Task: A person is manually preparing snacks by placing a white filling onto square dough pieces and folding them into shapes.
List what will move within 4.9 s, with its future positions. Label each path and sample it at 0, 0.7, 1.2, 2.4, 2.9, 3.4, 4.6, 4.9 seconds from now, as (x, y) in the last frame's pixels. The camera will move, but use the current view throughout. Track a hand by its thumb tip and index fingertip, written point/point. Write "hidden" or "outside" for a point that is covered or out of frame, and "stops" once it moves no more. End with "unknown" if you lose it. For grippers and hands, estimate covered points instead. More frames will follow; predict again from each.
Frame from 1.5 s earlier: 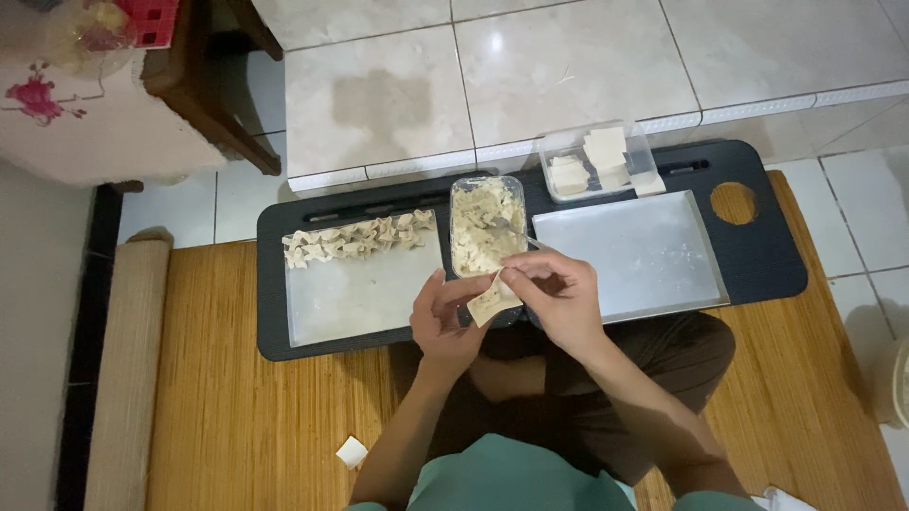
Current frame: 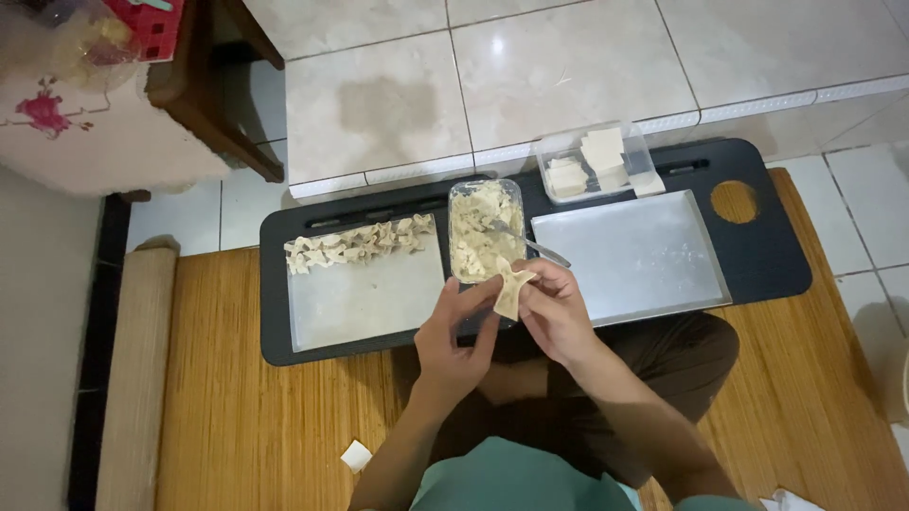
filled dough wrapper: (511, 288) (518, 311) (520, 316) (496, 306) (483, 310) (448, 305) (425, 232) (425, 232)
left hand: (498, 314)/(446, 268) (517, 318)/(456, 285) (518, 322)/(447, 296) (497, 314)/(432, 282) (487, 320)/(424, 292) (450, 315)/(400, 294) (390, 318)/(379, 302) (389, 319)/(379, 302)
right hand: (518, 292)/(517, 283) (526, 310)/(524, 302) (531, 317)/(524, 304) (501, 306)/(504, 288) (487, 308)/(485, 304) (455, 302)/(451, 297) (429, 231)/(435, 226) (433, 238)/(437, 229)

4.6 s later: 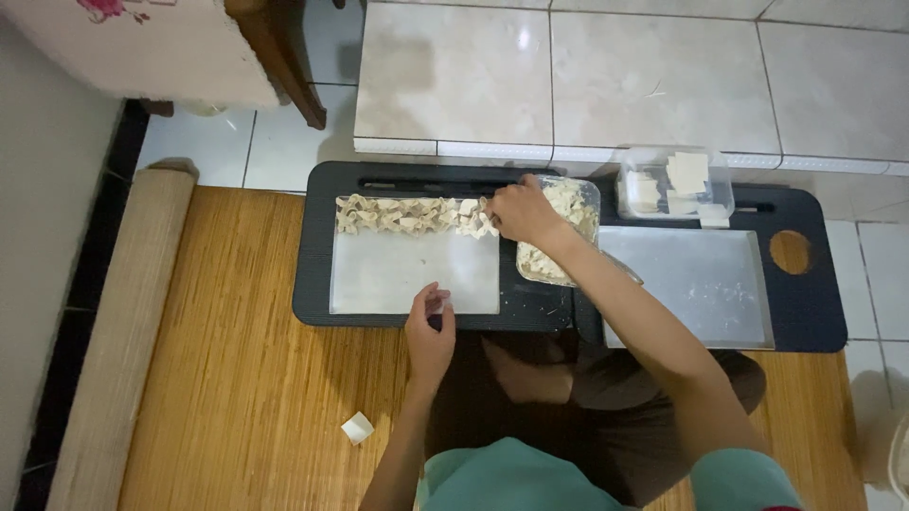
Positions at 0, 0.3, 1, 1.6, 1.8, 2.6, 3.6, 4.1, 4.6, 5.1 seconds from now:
flat square dough sheet: (689, 170) (689, 170) (689, 170) (689, 170) (689, 170) (691, 168) (693, 164) (694, 159) (674, 181) (695, 172)
left hand: (448, 304)/(438, 284) (447, 304)/(437, 285) (450, 306)/(441, 287) (466, 297)/(460, 281) (469, 298)/(464, 282) (508, 305)/(509, 291) (497, 316)/(499, 302) (497, 318)/(499, 302) (500, 288)/(493, 266) (481, 287)/(473, 270)
right hand: (495, 221)/(501, 218) (498, 230)/(502, 221) (497, 224)/(499, 222) (501, 217)/(497, 205) (539, 203)/(536, 197) (680, 183)/(704, 173) (680, 182)/(708, 153) (701, 170)/(713, 151) (684, 189)/(703, 157) (599, 195)/(598, 185)

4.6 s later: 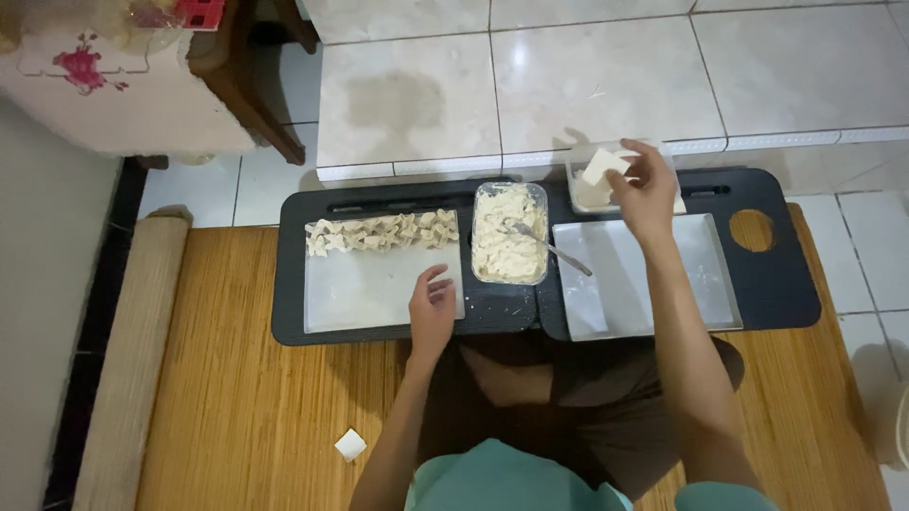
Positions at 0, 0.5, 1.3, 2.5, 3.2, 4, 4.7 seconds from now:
filled dough wrapper: (447, 231) (447, 231) (446, 221) (454, 277) (479, 311) (445, 274) (444, 228)
flat square dough sheet: (604, 168) (630, 158) stops
left hand: (450, 286)/(443, 265) (434, 287)/(427, 272) (422, 289)/(420, 276) (448, 282)/(440, 259) (479, 312)/(474, 302) (442, 288)/(412, 262) (417, 276)/(418, 265)
right hand: (613, 174)/(625, 141) (533, 188)/(531, 179) (448, 214)/(458, 219) (465, 275)/(465, 276) (489, 312)/(488, 307) (458, 265)/(451, 264) (450, 221)/(454, 222)

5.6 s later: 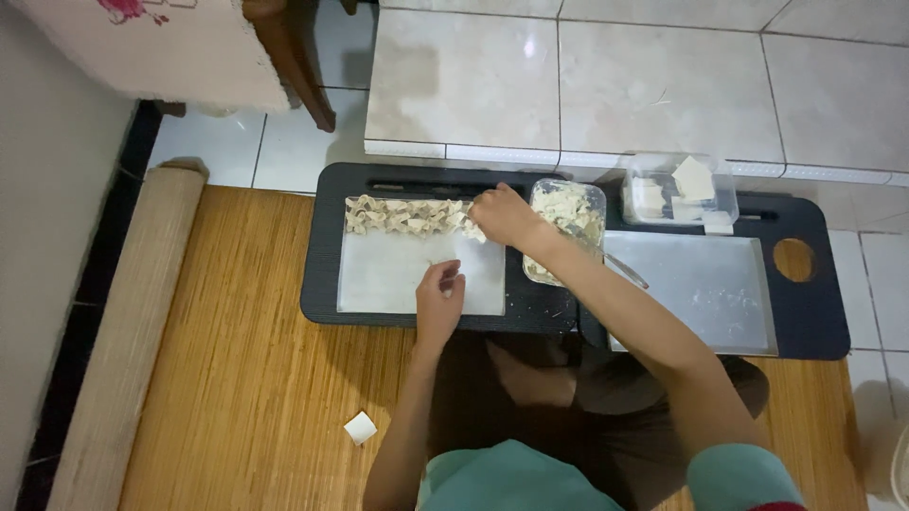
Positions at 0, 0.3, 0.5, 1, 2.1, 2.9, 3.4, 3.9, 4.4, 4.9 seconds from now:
folded star-shaped dumpling: (473, 227) (465, 225) (483, 250) (507, 269) (539, 258) (554, 256) (584, 263) (605, 264) (614, 271) (607, 266)
metal fork: (615, 263) (615, 263) (615, 263) (615, 263) (662, 283) (668, 291) (666, 289) (678, 287) (653, 295) (628, 295)
left hand: (460, 274)/(458, 262) (457, 263)/(454, 245) (480, 261)/(473, 235) (505, 273)/(497, 261) (540, 263)/(528, 256) (560, 264)/(540, 256) (571, 264)/(570, 265) (588, 263)/(601, 264) (593, 274)/(610, 272) (589, 273)/(608, 269)
right hand: (483, 220)/(482, 221) (486, 228)/(480, 225) (504, 254)/(498, 249) (609, 264)/(622, 239) (709, 307)/(693, 300) (711, 313)/(692, 304) (712, 305)/(691, 303) (724, 303)/(706, 297) (691, 301)/(675, 304) (666, 305)/(649, 310)

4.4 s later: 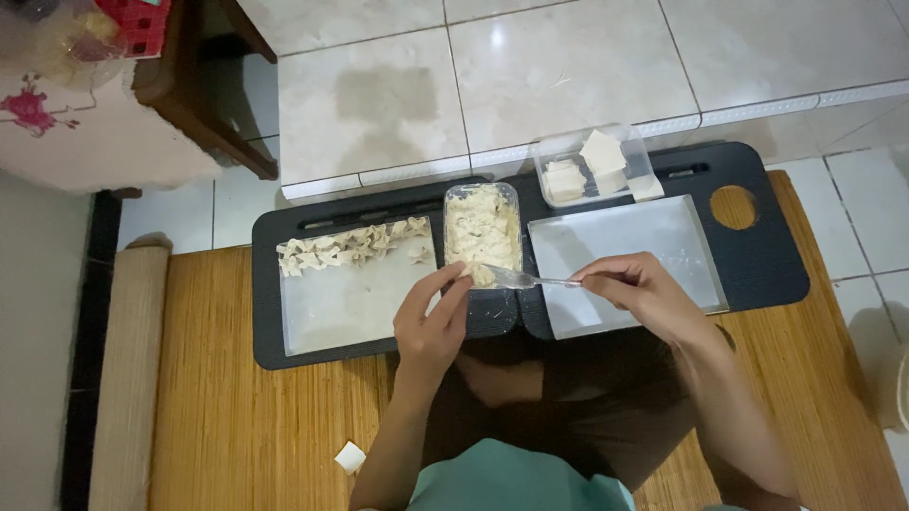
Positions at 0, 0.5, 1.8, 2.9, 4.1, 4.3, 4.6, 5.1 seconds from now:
folded star-shaped dumpling: (477, 273) (474, 269) (480, 257) (490, 263) (483, 229) (484, 231) (491, 240) (494, 245)
metal fork: (547, 281) (535, 284) (554, 268) (525, 284) (551, 245) (551, 251) (548, 254) (538, 263)
left hand: (463, 278)/(472, 275) (461, 278)/(474, 271) (465, 262)/(475, 255) (481, 272)/(490, 267) (470, 241)/(476, 233) (469, 237)/(476, 231) (478, 245)/(490, 240) (475, 256)/(495, 248)
right hand: (587, 279)/(572, 286) (575, 286)/(559, 294) (596, 272)/(577, 274) (547, 292)/(545, 296) (585, 254)/(570, 247) (583, 258)/(569, 252) (574, 261)/(560, 257) (565, 268)/(553, 270)

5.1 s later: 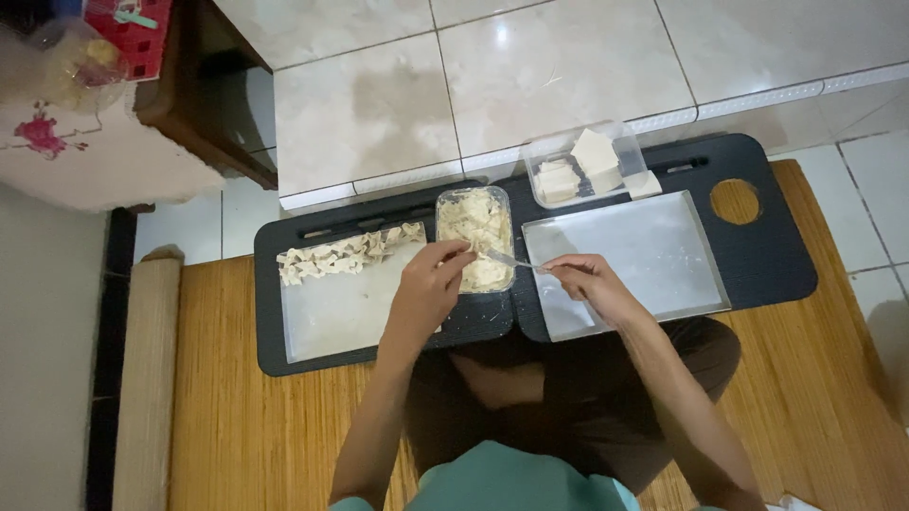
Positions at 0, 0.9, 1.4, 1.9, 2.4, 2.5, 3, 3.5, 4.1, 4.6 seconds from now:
folded star-shaped dumpling: (476, 251) (449, 260) (416, 283) (423, 280) (401, 280) (403, 281) (413, 278) stops
metal fork: (527, 265) (525, 244) (522, 254) (522, 251) (537, 260) (539, 261) (528, 254) (522, 256) (520, 270) (533, 259)
left hand: (458, 262)/(477, 254) (438, 267)/(445, 262) (429, 289)/(408, 271) (437, 284)/(418, 271) (413, 288)/(398, 270) (411, 290)/(397, 270) (422, 287)/(408, 268) stops
right hand: (555, 270)/(543, 273) (549, 257)/(538, 253) (560, 266)/(544, 258) (556, 261)/(544, 255) (564, 270)/(550, 264) (569, 269)/(552, 266) (556, 265)/(543, 261) (552, 262)/(542, 261) (539, 271)/(531, 272) (559, 261)/(548, 265)

